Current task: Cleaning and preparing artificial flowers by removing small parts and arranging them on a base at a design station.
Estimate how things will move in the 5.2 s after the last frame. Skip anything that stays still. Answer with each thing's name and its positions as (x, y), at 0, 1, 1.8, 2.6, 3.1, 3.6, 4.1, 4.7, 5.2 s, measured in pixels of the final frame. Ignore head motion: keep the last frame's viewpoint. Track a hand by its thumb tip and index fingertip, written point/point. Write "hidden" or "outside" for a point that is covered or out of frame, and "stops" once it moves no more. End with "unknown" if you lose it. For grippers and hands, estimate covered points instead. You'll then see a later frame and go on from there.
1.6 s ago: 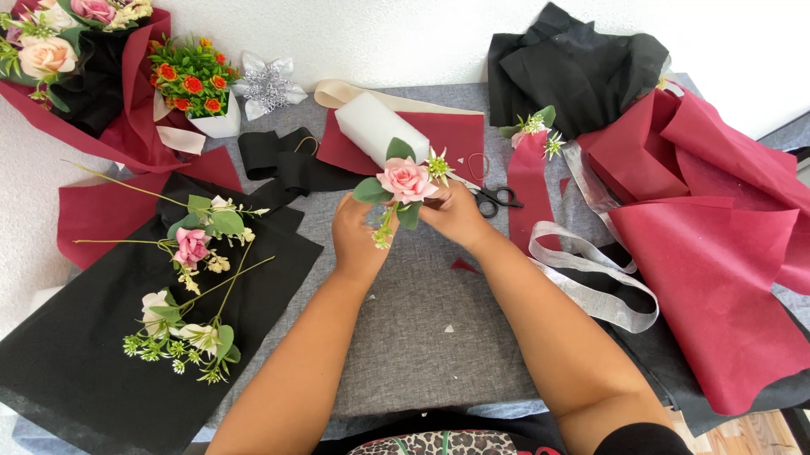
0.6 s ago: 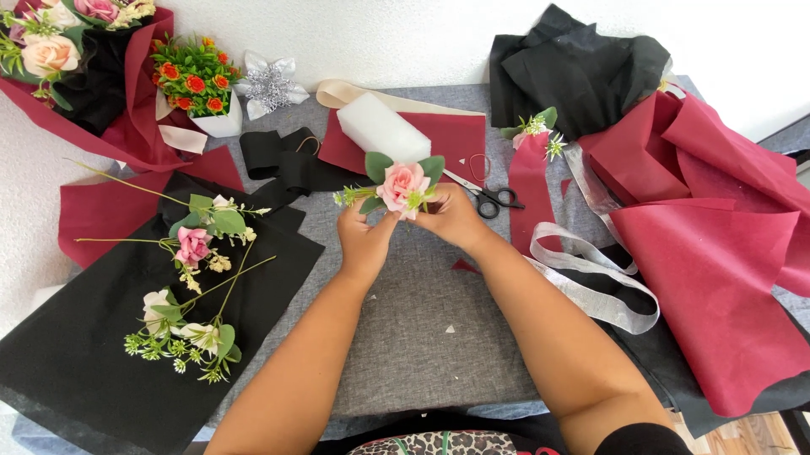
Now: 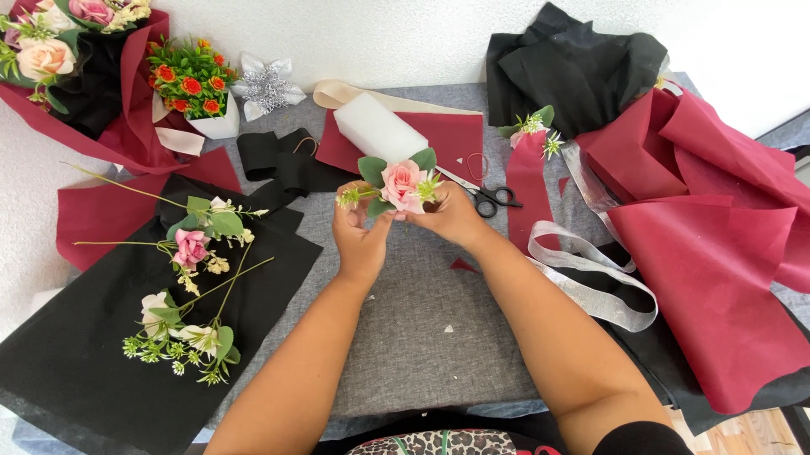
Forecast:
pink artificial rose bunch with leaves and sprigs: (400, 188) (404, 182) (405, 182) (386, 186) (394, 188) (380, 183) (389, 185) stops
left hand: (394, 201)/(371, 184) (412, 226)/(409, 211) (410, 220)/(402, 206) (391, 207)/(388, 207) (395, 208)/(392, 201) (387, 204)/(393, 202) (394, 200)/(395, 199) (396, 209)/(403, 211) (394, 200)/(394, 203)
right hand: (395, 218)/(421, 222) (400, 216)/(400, 209) (401, 215)/(404, 209) (403, 217)/(413, 188) (419, 194)/(421, 188) (416, 209)/(416, 201) (405, 218)/(402, 222) (422, 193)/(428, 202) (407, 202)/(407, 202)

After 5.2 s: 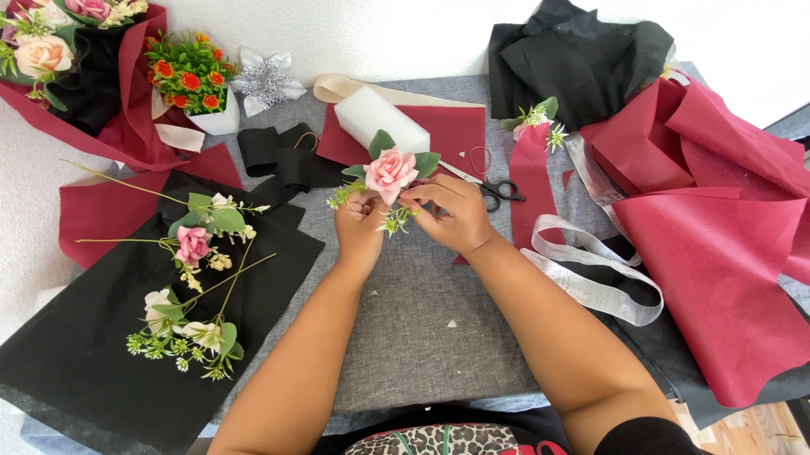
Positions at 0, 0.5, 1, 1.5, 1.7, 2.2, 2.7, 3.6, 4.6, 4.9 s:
pink artificial rose bunch with leaves and sprigs: (389, 177) (380, 173) (384, 176) (395, 177) (402, 181) (413, 188) (406, 184) (389, 175) (381, 172) (382, 172)
left hand: (394, 194)/(394, 197) (392, 194)/(391, 192) (399, 189)/(381, 169) (401, 202)/(392, 196) (408, 200)/(403, 197) (410, 202)/(404, 207) (407, 201)/(403, 199) (394, 201)/(394, 195) (394, 190)/(392, 186) (394, 191)/(394, 187)
right hand: (408, 195)/(408, 196) (399, 200)/(389, 200) (398, 214)/(389, 215) (419, 197)/(419, 197) (433, 180)/(441, 182) (460, 166)/(451, 166) (481, 163)/(458, 159) (421, 179)/(424, 166) (403, 187)/(405, 181) (406, 183)/(408, 179)

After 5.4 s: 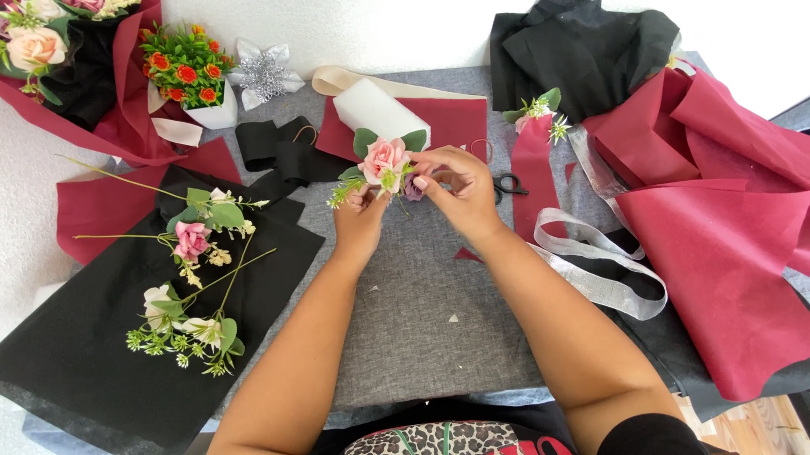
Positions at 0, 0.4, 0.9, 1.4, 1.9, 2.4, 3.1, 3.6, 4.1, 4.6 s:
left hand: (390, 191)/(390, 188) (391, 191)/(391, 187) (394, 190)/(389, 188) (395, 189)/(389, 190) (394, 191)/(387, 191) (394, 191)/(390, 190) (393, 194)/(389, 195) (393, 195)/(388, 191) (405, 179)/(401, 181) (398, 188)/(396, 188)
right hand: (415, 176)/(412, 156) (414, 176)/(410, 162) (415, 175)/(416, 166) (417, 172)/(418, 165) (429, 162)/(425, 151) (420, 172)/(420, 163) (427, 165)/(421, 161) (427, 166)/(425, 159) (426, 173)/(427, 159) (412, 193)/(413, 177)

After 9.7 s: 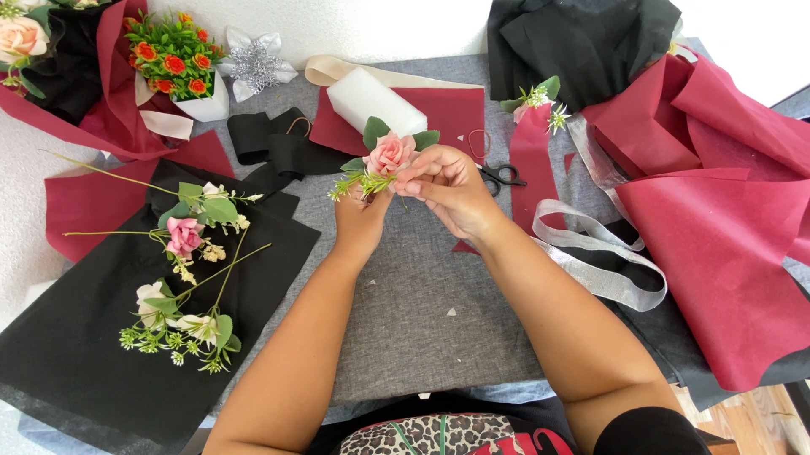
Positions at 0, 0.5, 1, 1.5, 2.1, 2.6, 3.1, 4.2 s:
pink artificial rose bunch with leaves and sprigs: (389, 161) (389, 161) (389, 163) (388, 160) (394, 161) (391, 162) (388, 160) (405, 170)
right hand: (408, 187)/(412, 166) (405, 192)/(411, 166) (426, 175)/(431, 151) (450, 141)/(452, 129) (460, 128)/(455, 128) (459, 127)/(454, 132) (409, 182)/(407, 177) (405, 199)/(412, 187)

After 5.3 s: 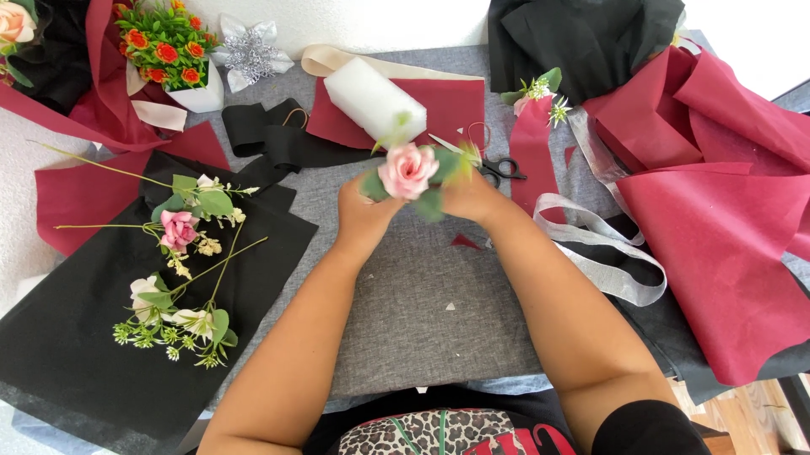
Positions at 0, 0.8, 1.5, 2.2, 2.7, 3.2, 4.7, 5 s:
pink artificial rose bunch with leaves and sprigs: (409, 172) (395, 163) (406, 157) (389, 151) (393, 158) (393, 155) (398, 162) (374, 153)
left hand: (413, 190)/(403, 190) (403, 186)/(397, 185) (404, 181)/(401, 178) (392, 179)/(388, 175) (402, 180)/(393, 175) (392, 180)/(393, 174) (402, 182)/(393, 176) (401, 168)/(397, 167)
right hand: (417, 202)/(422, 186) (414, 188)/(409, 186) (402, 187)/(400, 179) (396, 188)/(397, 186) (397, 191)/(400, 175) (396, 191)/(398, 186) (386, 192)/(392, 167) (392, 189)/(393, 184)

